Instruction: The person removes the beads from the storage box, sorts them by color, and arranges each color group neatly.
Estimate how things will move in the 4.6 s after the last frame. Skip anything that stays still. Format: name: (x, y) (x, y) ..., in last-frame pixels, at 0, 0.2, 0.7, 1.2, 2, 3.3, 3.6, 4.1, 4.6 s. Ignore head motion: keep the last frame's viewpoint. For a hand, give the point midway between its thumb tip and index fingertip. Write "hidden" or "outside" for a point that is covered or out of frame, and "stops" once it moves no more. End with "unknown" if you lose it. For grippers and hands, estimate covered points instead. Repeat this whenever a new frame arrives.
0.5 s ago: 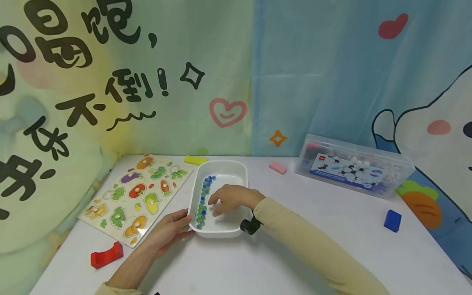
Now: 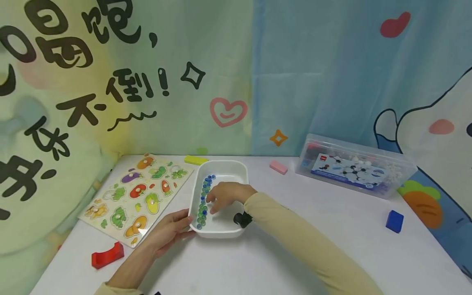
green glass bead: hidden hidden (204, 207) (222, 187) (274, 202) stops
right hand: (215, 206) (214, 205) (212, 206) (229, 186) (278, 199) (262, 181) (235, 180) (209, 199) (209, 206)

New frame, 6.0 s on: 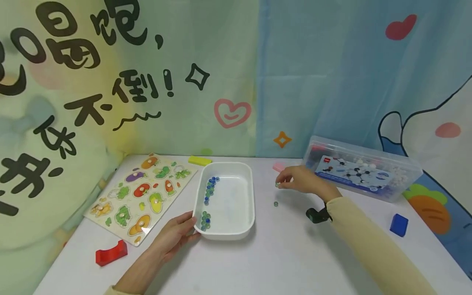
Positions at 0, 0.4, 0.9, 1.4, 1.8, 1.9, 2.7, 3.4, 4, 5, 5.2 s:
green glass bead: (277, 185) (282, 203) stops
green glass bead: hidden hidden hidden hidden hidden hidden (207, 213) (221, 195) (284, 199) (286, 204) (286, 204)
right hand: (281, 185) (287, 201) (285, 203) (276, 189) (233, 185) (220, 190) (214, 213) (228, 194) (288, 197) (277, 184) (255, 181)

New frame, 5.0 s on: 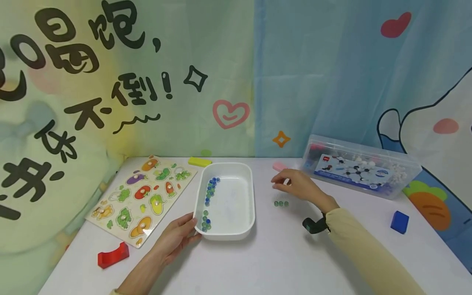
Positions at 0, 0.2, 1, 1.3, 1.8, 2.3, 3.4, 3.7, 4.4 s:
green glass bead: hidden hidden hidden (205, 212) (205, 210) (245, 183) (291, 204) stops
right hand: (277, 184) (255, 181) (211, 200) (211, 209) (212, 206) (250, 184) (296, 202) (293, 193) (225, 187)

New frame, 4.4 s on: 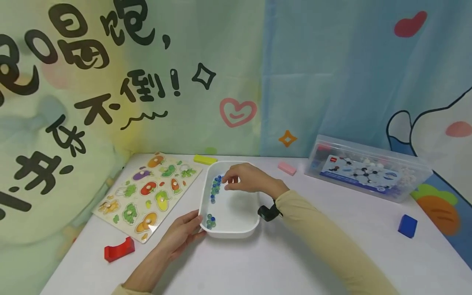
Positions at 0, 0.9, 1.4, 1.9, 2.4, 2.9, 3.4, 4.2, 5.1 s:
green glass bead: hidden (215, 193) (215, 189) (264, 176) (299, 198) (302, 204) stops
right hand: (231, 186) (221, 195) (223, 188) (268, 178) (303, 197) (305, 203) (305, 197) (237, 177) (226, 189)

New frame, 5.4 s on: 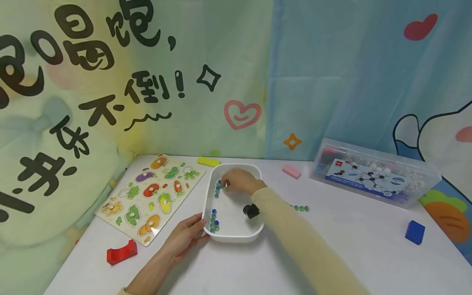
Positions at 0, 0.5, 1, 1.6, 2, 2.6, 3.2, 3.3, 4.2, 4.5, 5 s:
green glass bead: (225, 186) (274, 173) (315, 203) (312, 208) stops
green glass bead: hidden hidden hidden hidden hidden hidden hidden hidden (215, 218) (234, 196) (309, 194)
right hand: (231, 188) (278, 174) (318, 202) (314, 207) (311, 197) (237, 196) (219, 216) (221, 217) (225, 215) (240, 196) (311, 193)

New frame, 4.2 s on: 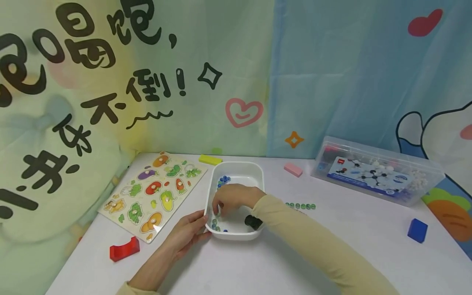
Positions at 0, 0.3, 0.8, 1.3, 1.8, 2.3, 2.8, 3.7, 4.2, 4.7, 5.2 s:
green glass bead: (217, 216) (235, 194) (310, 192) (321, 204) stops
green glass bead: hidden hidden hidden hidden hidden hidden hidden (217, 201) (218, 200) (244, 182) (310, 186)
right hand: (226, 213) (241, 194) (313, 191) (324, 204) (322, 205) (321, 196) (262, 178) (224, 202) (224, 203) (250, 182) (313, 187)

